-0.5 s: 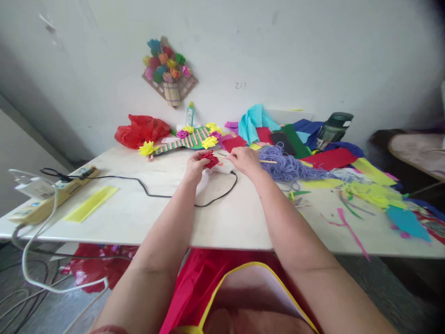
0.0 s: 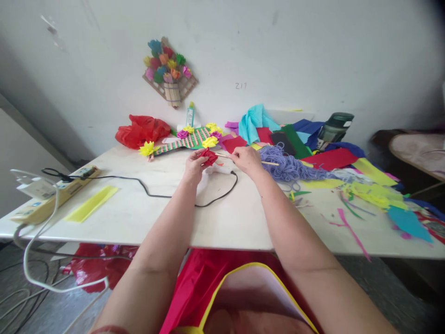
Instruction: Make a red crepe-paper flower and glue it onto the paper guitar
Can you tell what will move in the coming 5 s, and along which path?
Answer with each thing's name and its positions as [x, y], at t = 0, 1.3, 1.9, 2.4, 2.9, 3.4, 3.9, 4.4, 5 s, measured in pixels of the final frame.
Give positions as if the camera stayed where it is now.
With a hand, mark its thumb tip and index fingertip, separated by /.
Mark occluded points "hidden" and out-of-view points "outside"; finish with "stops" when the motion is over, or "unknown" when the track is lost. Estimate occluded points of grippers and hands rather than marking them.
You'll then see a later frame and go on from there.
red crepe-paper flower: [209, 157] [211, 162] [212, 163] [213, 165] stops
left hand: [209, 157]/[205, 150] [211, 162]/[207, 153] [212, 164]/[214, 153] [214, 164]/[215, 158] [213, 164]/[216, 159] stops

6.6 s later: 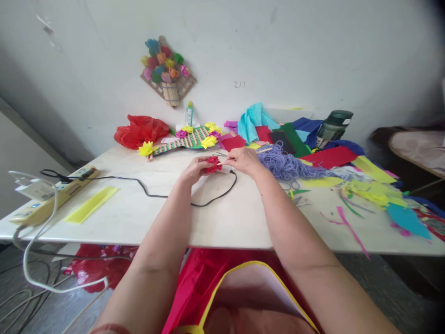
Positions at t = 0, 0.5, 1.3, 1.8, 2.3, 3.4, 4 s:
left hand: [214, 165]/[217, 160] [212, 163]/[215, 159] [211, 164]/[215, 158] [211, 164]/[215, 157] [208, 162]/[208, 151] [210, 163]/[210, 155] [211, 163]/[212, 154]
right hand: [224, 161]/[226, 163] [225, 160]/[227, 160] [225, 160]/[227, 161] [223, 160]/[226, 161] [229, 153]/[230, 155] stops

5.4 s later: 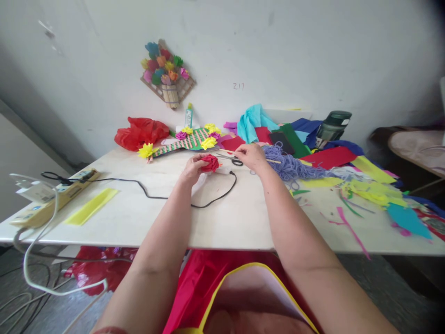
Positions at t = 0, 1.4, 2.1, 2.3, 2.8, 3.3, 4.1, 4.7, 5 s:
thin wooden stick: [250, 157] [245, 154] [244, 151] [244, 151] [243, 156] stops
right hand: [234, 153]/[234, 155] [229, 160]/[227, 161] [229, 158]/[228, 161] [229, 159]/[227, 162] [227, 163]/[226, 164] stops

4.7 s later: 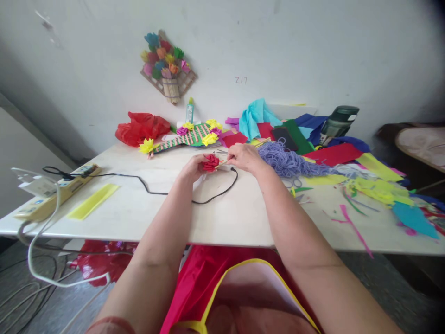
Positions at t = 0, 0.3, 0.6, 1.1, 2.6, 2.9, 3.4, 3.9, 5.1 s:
left hand: [209, 161]/[214, 157] [209, 160]/[214, 156] [209, 160]/[214, 156] [209, 160]/[214, 156] [209, 159]/[212, 157] [208, 160]/[211, 156] [208, 159]/[212, 155] [208, 158]/[209, 154] [206, 156]/[207, 151]
right hand: [227, 161]/[227, 161] [226, 161]/[228, 163] [226, 161]/[230, 165] [228, 162]/[227, 162] [227, 163]/[227, 164] [224, 163]/[228, 165] [224, 164]/[228, 165] [228, 159]/[229, 160] [231, 152]/[236, 157]

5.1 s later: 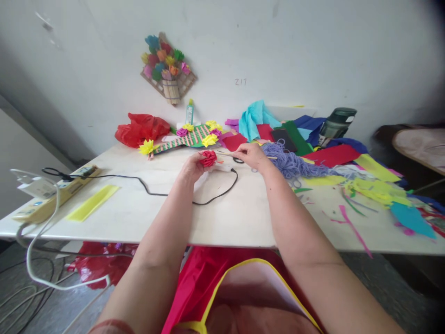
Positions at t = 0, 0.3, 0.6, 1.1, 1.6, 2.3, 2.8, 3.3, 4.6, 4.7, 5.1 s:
red crepe-paper flower: [209, 159] [207, 157] [207, 156] [209, 156] [210, 157] [212, 159] [213, 158] [212, 158] [203, 153] stops
thin wooden stick: [249, 154] [248, 153] [246, 155] [243, 151] [237, 153] [236, 151] [242, 155] [243, 153] [246, 156] [244, 156] [244, 160]
left hand: [206, 157]/[207, 152] [206, 158]/[205, 150] [206, 158]/[205, 149] [208, 157]/[206, 151] [212, 159]/[208, 149] [212, 160]/[212, 154] [213, 160]/[210, 154] [213, 159]/[211, 151] [195, 149]/[197, 147] [195, 148]/[197, 146] [191, 147]/[196, 146]
right hand: [231, 153]/[236, 158] [232, 151]/[234, 156] [231, 153]/[234, 158] [227, 150]/[237, 156] [222, 150]/[237, 157] [229, 148]/[232, 155] [229, 150]/[234, 156] [231, 151]/[232, 155] [242, 153]/[241, 155] [241, 151]/[240, 153] [241, 157]/[240, 159]

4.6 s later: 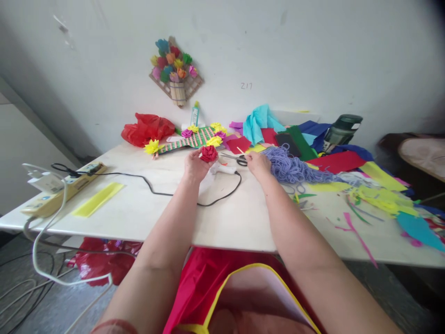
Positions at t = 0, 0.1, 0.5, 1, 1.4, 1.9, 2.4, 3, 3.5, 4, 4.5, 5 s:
red crepe-paper flower: [208, 154] [207, 153] [208, 152] [209, 154] [216, 157] [215, 155] [222, 155] [226, 153] [231, 154] [235, 156] [235, 162] hidden
green paper guitar with flowers: [194, 139] [194, 139] [194, 139] [194, 139] [194, 139] [194, 139] [194, 139] [194, 139] [193, 137] [196, 132] [195, 127] [206, 136]
left hand: [200, 150]/[202, 148] [200, 150]/[202, 148] [196, 148]/[202, 148] [195, 144]/[206, 143] [200, 145]/[215, 142] [206, 145]/[217, 142] [207, 143]/[218, 147] [200, 147]/[197, 145] [202, 145]/[202, 143] [200, 146]/[198, 143] [194, 145]/[189, 145] [197, 153]/[192, 154]
right hand: [246, 156]/[245, 158] [245, 154]/[244, 156] [245, 160]/[244, 162] [241, 158]/[242, 161] [224, 155]/[223, 158] [223, 157]/[221, 154] [228, 156]/[227, 156] [232, 154]/[232, 154] [236, 156]/[236, 156] [240, 158]/[238, 156] [240, 161]/[240, 159] [242, 149]/[240, 151]

